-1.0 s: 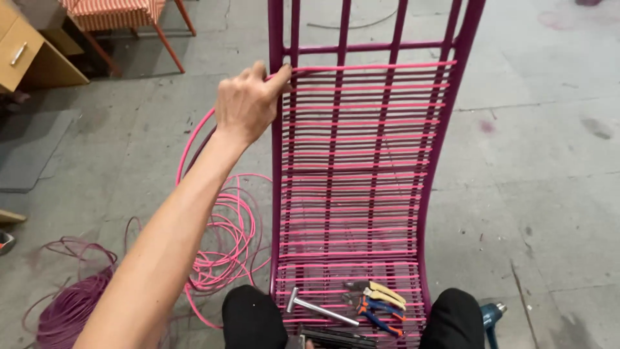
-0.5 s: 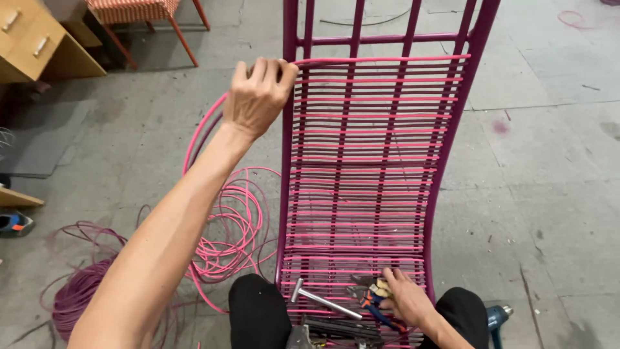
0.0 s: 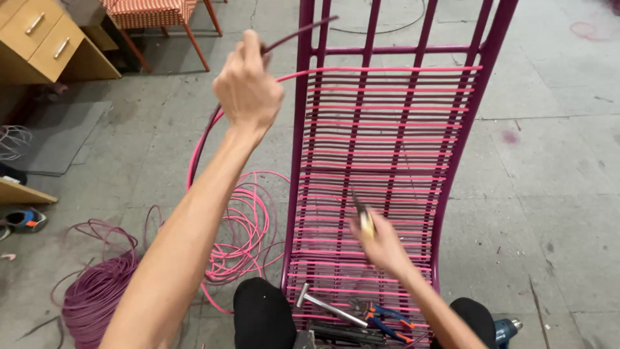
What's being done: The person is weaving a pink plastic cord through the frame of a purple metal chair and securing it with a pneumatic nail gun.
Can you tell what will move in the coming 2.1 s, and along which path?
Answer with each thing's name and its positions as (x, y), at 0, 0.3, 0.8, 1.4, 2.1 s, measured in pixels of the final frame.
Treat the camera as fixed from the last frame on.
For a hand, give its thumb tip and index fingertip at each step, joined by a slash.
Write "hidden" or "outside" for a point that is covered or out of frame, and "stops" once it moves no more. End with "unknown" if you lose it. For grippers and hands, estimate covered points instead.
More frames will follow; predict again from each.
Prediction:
yellow-handled cutters: (365, 220) (320, 131) (311, 117) (306, 119) (316, 219)
pink plastic cord: (201, 145) (204, 141) (204, 140) (204, 146) (215, 155)
purple plastic cord: (212, 120) (222, 115) (224, 111) (226, 113) (238, 113)
left hand: (260, 63)/(262, 57) (287, 74)/(287, 68) (292, 75)/(285, 71) (290, 79)/(286, 72) (304, 60)/(292, 62)
right hand: (349, 230)/(353, 226) (312, 129)/(317, 138) (304, 108)/(305, 121) (302, 101)/(305, 121) (314, 222)/(331, 234)

